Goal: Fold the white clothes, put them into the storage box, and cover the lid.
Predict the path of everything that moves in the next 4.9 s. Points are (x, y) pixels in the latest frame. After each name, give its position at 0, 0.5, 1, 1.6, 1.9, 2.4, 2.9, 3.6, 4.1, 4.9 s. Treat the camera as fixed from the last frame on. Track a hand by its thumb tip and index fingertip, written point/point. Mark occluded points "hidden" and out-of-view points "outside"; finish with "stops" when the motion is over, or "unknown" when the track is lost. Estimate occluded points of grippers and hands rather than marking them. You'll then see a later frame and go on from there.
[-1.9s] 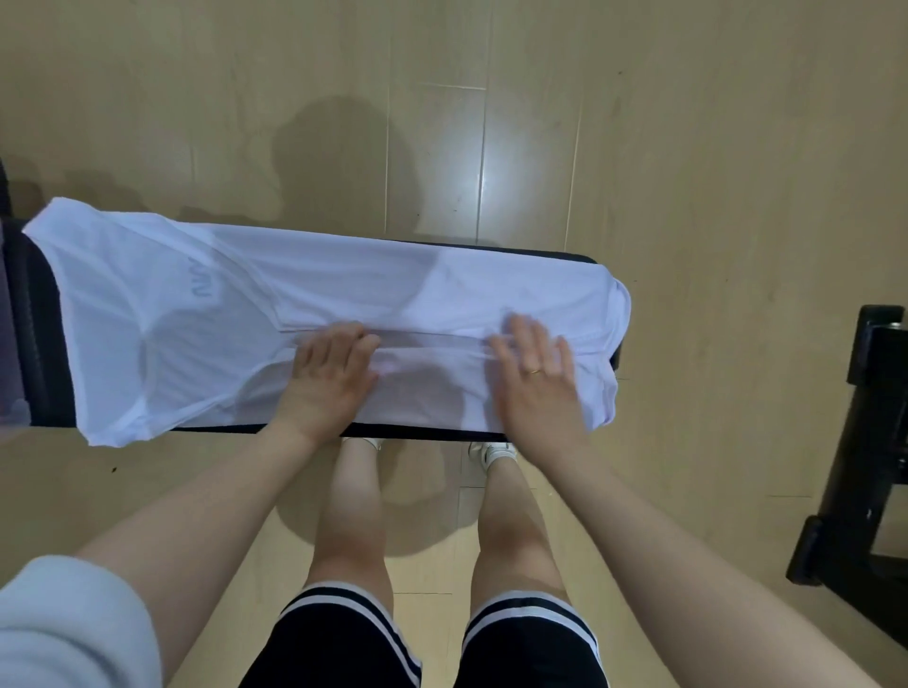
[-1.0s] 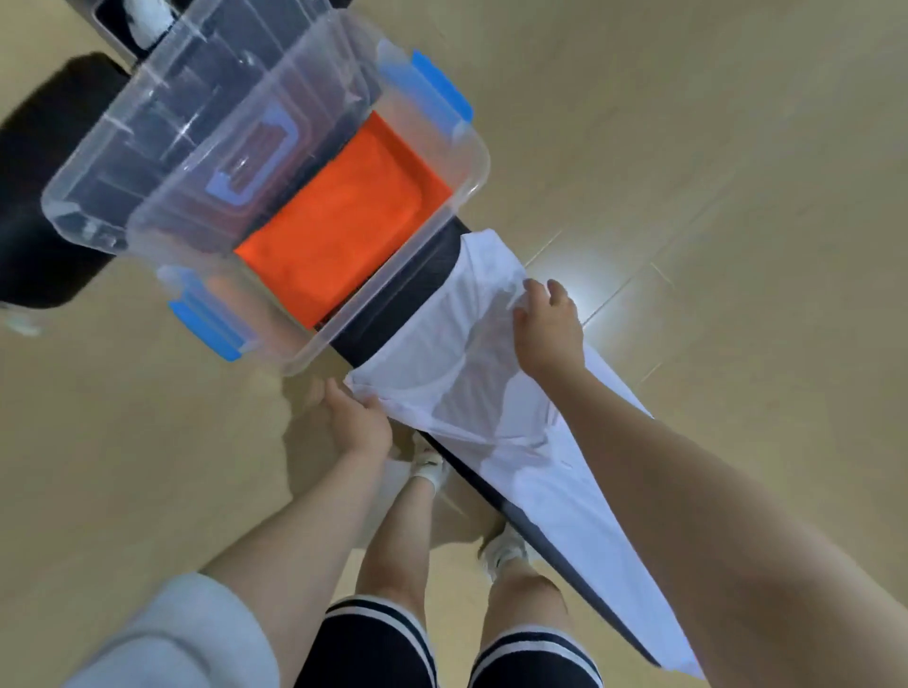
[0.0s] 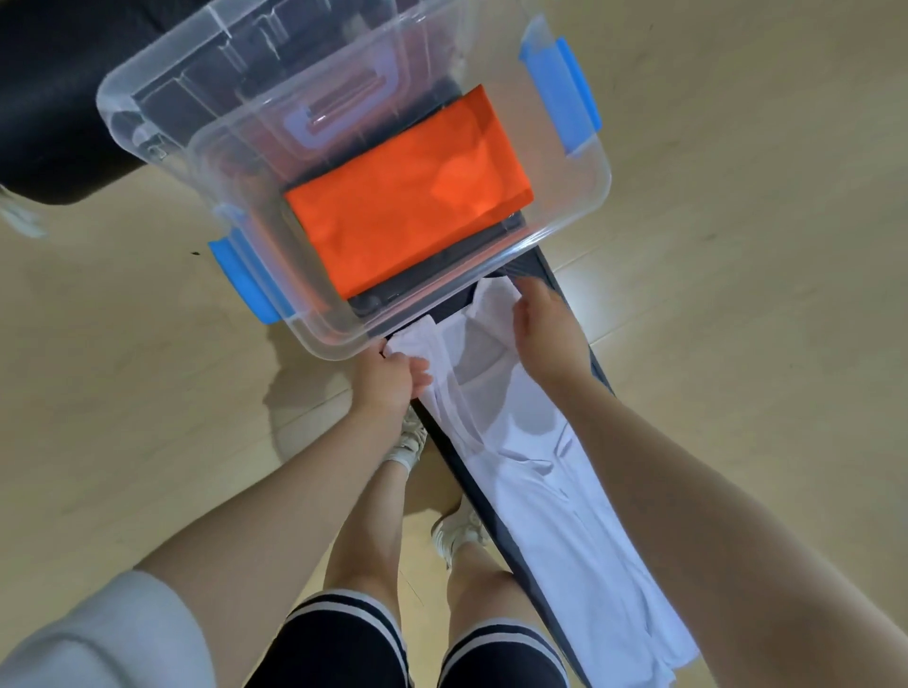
white sleeveless shirt: (546, 475) (555, 477) (607, 500) (588, 538) (582, 520) (577, 512) (582, 513) (615, 587) (612, 591) (604, 571)
left hand: (396, 362)/(403, 352) (413, 368)/(403, 374) (454, 354)/(442, 348) (531, 519)/(536, 536) (550, 539)/(548, 552) (565, 579)/(549, 571) (596, 666)/(584, 646) outside (616, 678)/(610, 685) (628, 653)/(616, 621)
right hand: (528, 302)/(521, 279) (532, 295)/(528, 289) (615, 266)/(605, 262) (646, 438)/(628, 433) (641, 478)/(645, 491) (668, 511)/(652, 497) (718, 634)/(709, 609) (707, 636)/(709, 625) (698, 642)/(724, 660) (649, 643)/(640, 614)

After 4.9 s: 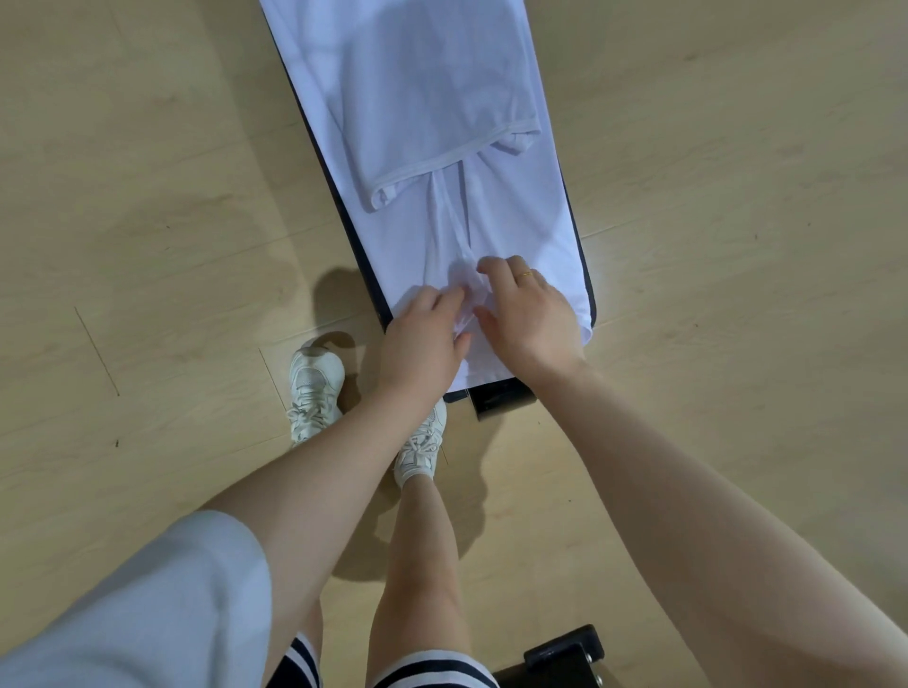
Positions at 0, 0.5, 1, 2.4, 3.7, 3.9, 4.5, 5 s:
white sleeveless shirt: (440, 170) (436, 158) (425, 131) (417, 134) (434, 81) (417, 28) (416, 46) (407, 68)
left hand: (462, 324)/(458, 288) (420, 369)/(423, 352) (347, 177)/(351, 175) (378, 244)/(360, 238) (403, 242)/(400, 243) (379, 123)/(372, 105) outside (389, 169)/(338, 67)
right hand: (489, 300)/(486, 271) (516, 291)/(506, 290) (395, 195)/(396, 207) (508, 285)/(497, 288) (588, 194)/(578, 195) (556, 72)/(535, 33) outside (470, 107)/(497, 57)

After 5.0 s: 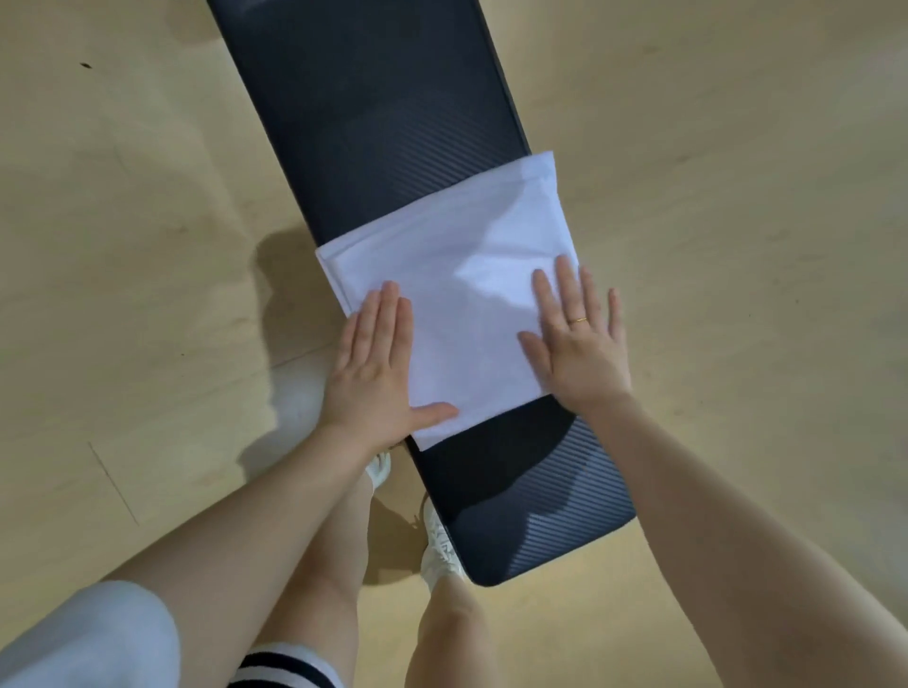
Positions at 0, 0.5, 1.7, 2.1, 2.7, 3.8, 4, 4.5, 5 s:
white sleeveless shirt: (461, 298) (463, 304) (500, 365) (504, 343) (495, 355) outside outside outside outside
left hand: (452, 401)/(394, 301) (430, 419)/(421, 434) (408, 310)/(405, 317) (461, 385)/(449, 320) (437, 358)/(398, 336) unknown
right hand: (523, 332)/(543, 277) (588, 365)/(585, 363) (597, 333)/(616, 358) (468, 391)/(479, 345) (587, 372)/(603, 355) unknown

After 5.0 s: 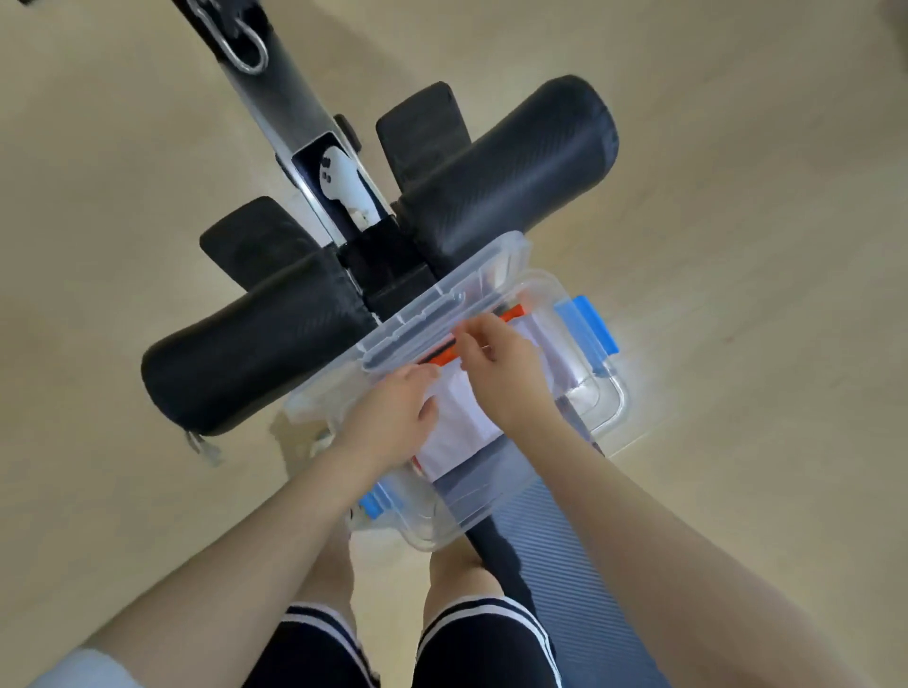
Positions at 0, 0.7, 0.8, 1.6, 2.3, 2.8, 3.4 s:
clear box lid with blue handle: (418, 329) (396, 329) (413, 339) (478, 404) (476, 401) stops
left hand: (434, 392)/(436, 365) (308, 340)/(341, 331) (330, 345)/(365, 327) (447, 419)/(470, 340) (458, 433)/(539, 367) (416, 405)/(381, 329) (373, 436)/(357, 443)
right hand: (465, 335)/(456, 344) (364, 336)/(368, 352) (389, 371)/(388, 388) (524, 483)/(527, 486) (590, 344)/(631, 319) (587, 372)/(606, 330) (533, 462)/(579, 439)

